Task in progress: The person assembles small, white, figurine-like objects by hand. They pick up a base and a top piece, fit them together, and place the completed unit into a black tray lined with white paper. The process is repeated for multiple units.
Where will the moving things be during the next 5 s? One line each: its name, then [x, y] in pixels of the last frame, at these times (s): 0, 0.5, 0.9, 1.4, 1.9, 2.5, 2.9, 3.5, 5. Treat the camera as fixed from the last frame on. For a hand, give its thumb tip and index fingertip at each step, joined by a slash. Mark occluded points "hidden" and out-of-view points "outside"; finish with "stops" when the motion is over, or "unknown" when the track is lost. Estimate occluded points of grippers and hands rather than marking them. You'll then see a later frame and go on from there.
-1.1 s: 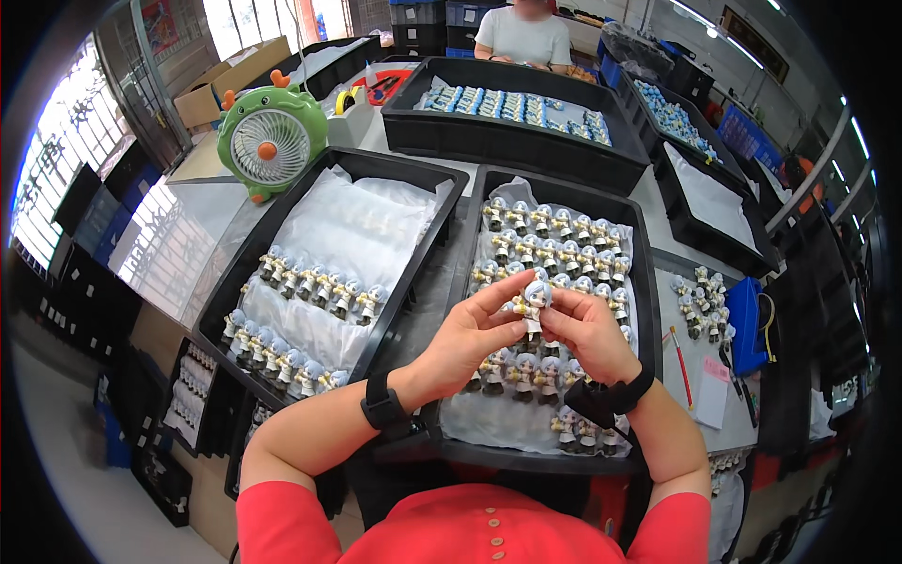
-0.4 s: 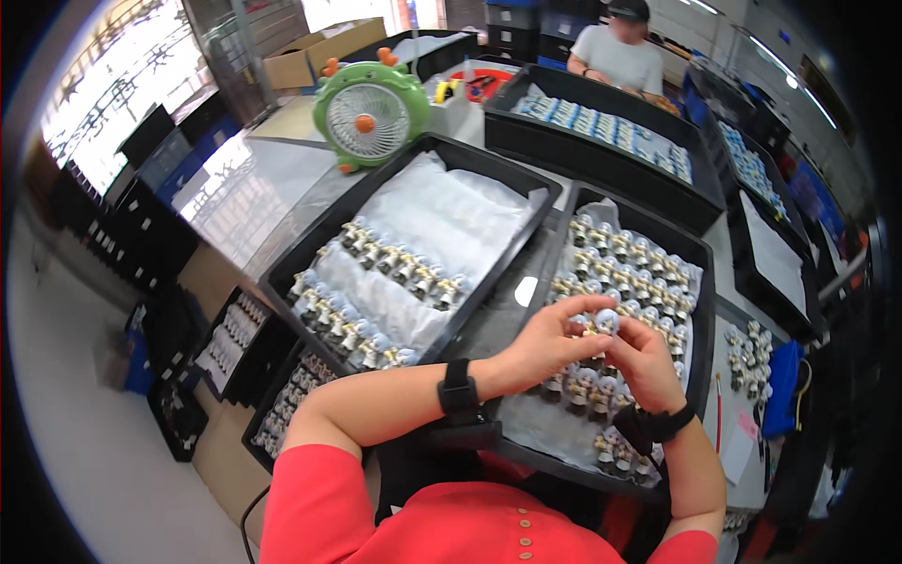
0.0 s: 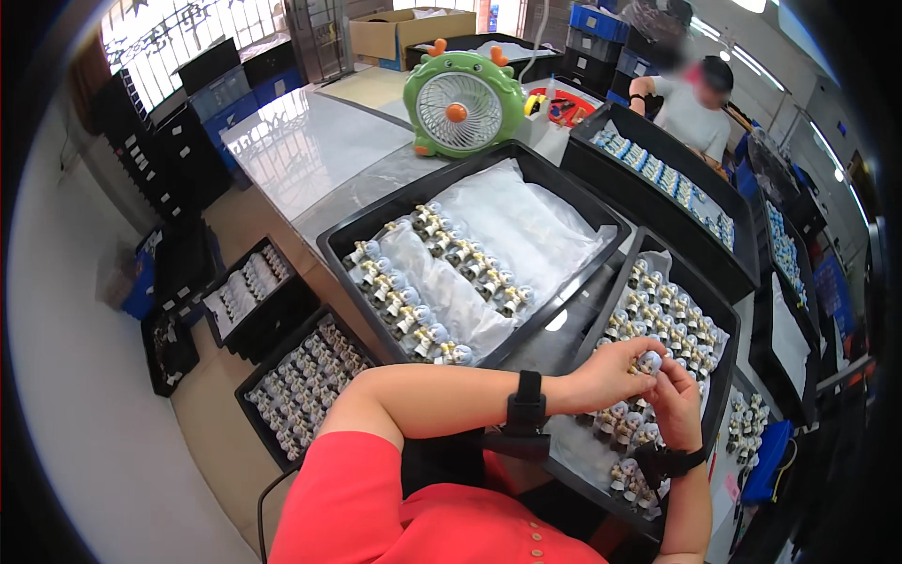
white and gold figurine: [644, 367] [650, 370] [651, 374] [656, 370] [655, 371] [627, 363] [576, 260] [554, 279] hidden
white paper sheet: [521, 226] [521, 226] [521, 226] [509, 194] [503, 200] [480, 237] [445, 259] [454, 255] [454, 255]
left hand: [653, 383]/[661, 352] [655, 384]/[660, 353] [650, 389]/[670, 351] [597, 234]/[597, 216] [577, 227]/[591, 224] [482, 307]/[493, 299] [474, 367]/[487, 345] [485, 359]/[493, 336] [630, 285]/[636, 263]
right hand: [659, 372]/[651, 357] [673, 367]/[659, 356] [653, 377]/[650, 352] [657, 370]/[652, 354] [657, 374]/[655, 354] [631, 371]/[630, 350] [581, 263]/[581, 253] [565, 270]/[562, 272] [618, 423]/[624, 397]

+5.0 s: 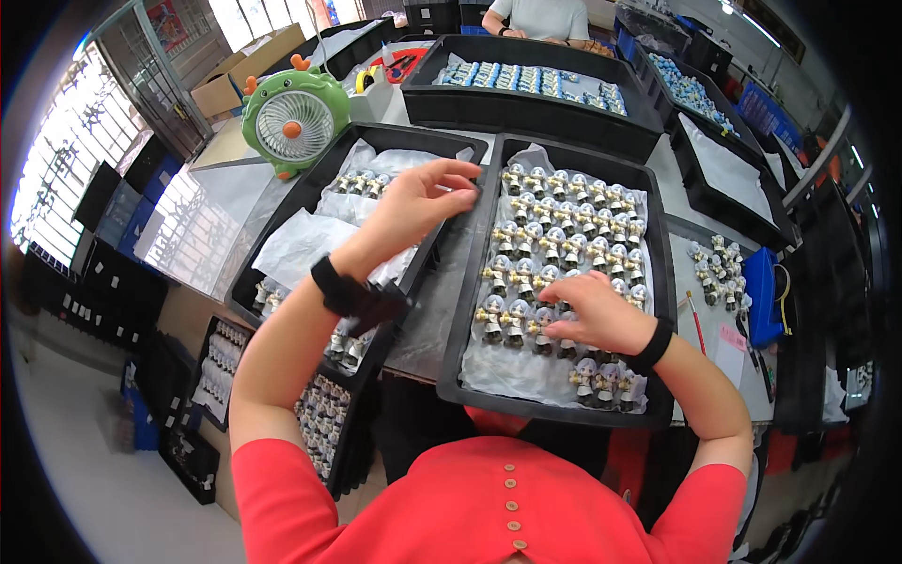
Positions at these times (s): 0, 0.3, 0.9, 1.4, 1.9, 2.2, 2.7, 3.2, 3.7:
white and gold figurine: [492, 319] [506, 304] [536, 272] [537, 269] [536, 269] [539, 269] [542, 267] [548, 271] [560, 280]
left hand: [474, 198]/[477, 173] [559, 254]/[567, 228] [523, 251]/[535, 239] [522, 254]/[542, 235] [517, 246]/[545, 239] [516, 244]/[546, 241] [522, 251]/[543, 243] [527, 259]/[540, 254] [537, 278]/[547, 274]
right hand: [550, 331]/[546, 302] [493, 345]/[489, 292] [533, 310]/[536, 245] [541, 304]/[544, 234] [536, 312]/[543, 238] [535, 310]/[544, 240] [543, 305]/[551, 243] [543, 304]/[556, 246] [536, 307]/[574, 211]

